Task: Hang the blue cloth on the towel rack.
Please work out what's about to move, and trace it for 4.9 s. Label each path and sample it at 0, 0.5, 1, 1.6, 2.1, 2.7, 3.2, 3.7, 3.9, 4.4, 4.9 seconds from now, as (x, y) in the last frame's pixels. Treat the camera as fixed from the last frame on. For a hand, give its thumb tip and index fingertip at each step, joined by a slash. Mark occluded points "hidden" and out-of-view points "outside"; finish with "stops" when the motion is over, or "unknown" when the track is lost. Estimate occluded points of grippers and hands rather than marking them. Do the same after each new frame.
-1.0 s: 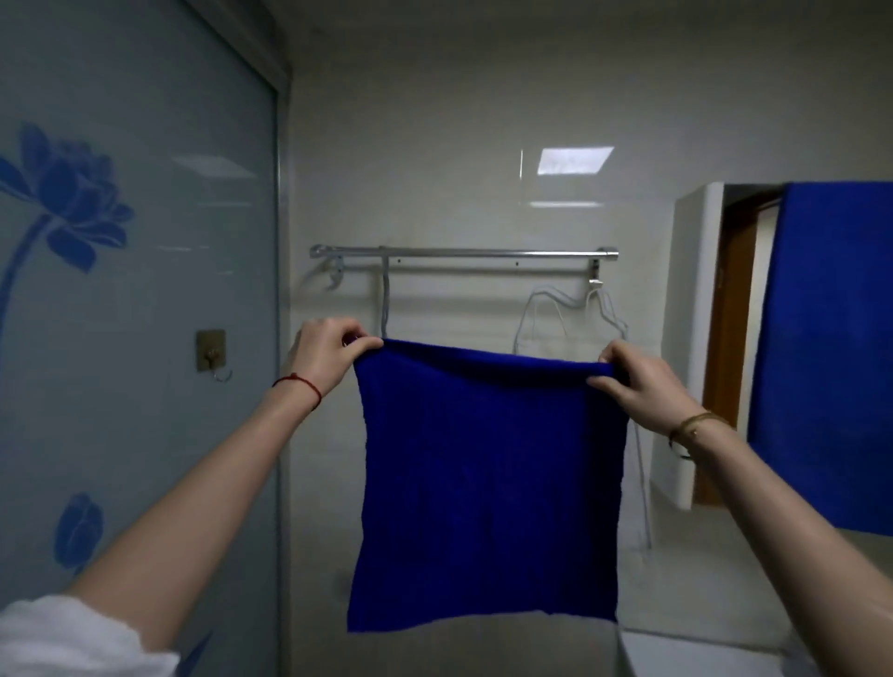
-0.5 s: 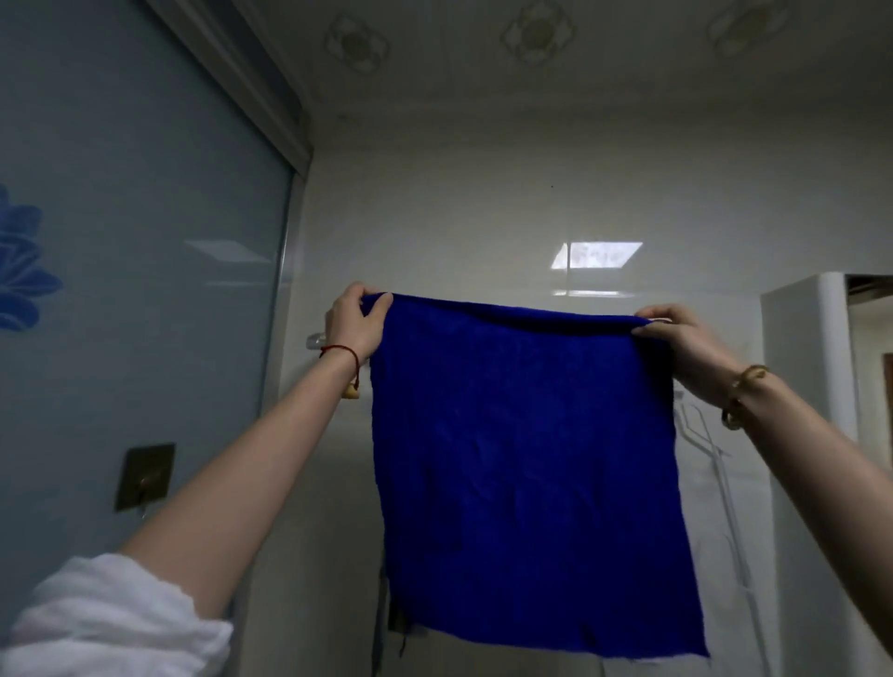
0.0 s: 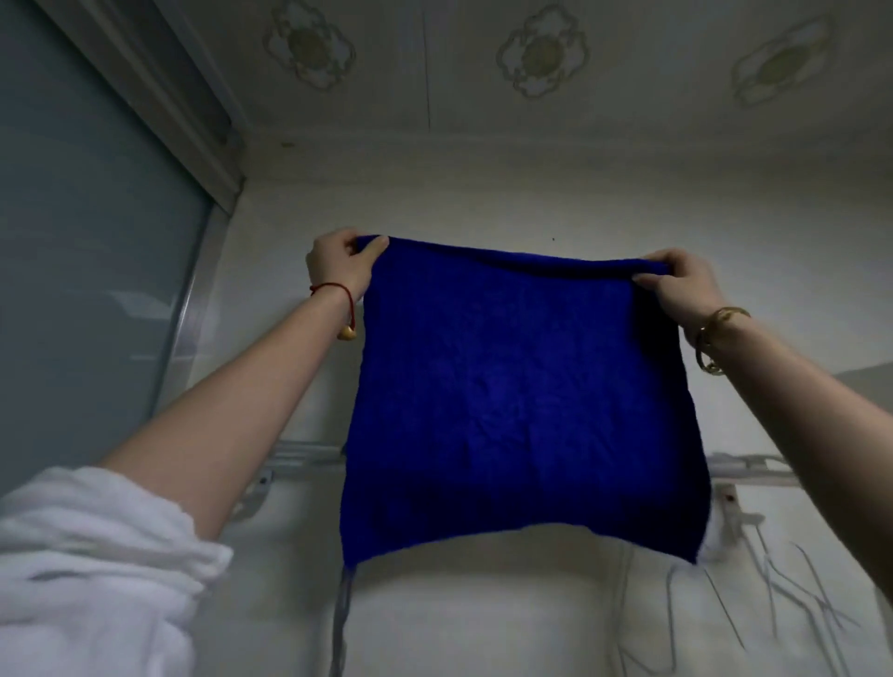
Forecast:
small blue cloth: (519, 398) (527, 369) (534, 356) (562, 382) (595, 469) (589, 533) (571, 539) (560, 558) (567, 564) (566, 568) (576, 559)
left hand: (384, 234)/(380, 243) (408, 219)/(397, 227) (420, 223)/(409, 226) (416, 246)/(391, 241) (374, 394)/(393, 409) (382, 489)/(389, 479) (428, 489)/(417, 494) (428, 548)/(419, 566) (419, 554)/(415, 568) (364, 561)/(366, 579) (387, 652)/(383, 660)
right hand: (636, 274)/(635, 263) (624, 250)/(629, 247) (631, 249)/(650, 244) (686, 292)/(682, 284) (746, 430)/(733, 411) (800, 539)/(793, 510) (718, 509)/(696, 487) (705, 510)/(730, 491) (713, 536)/(735, 508) (717, 588)/(741, 545) (745, 602)/(738, 603)

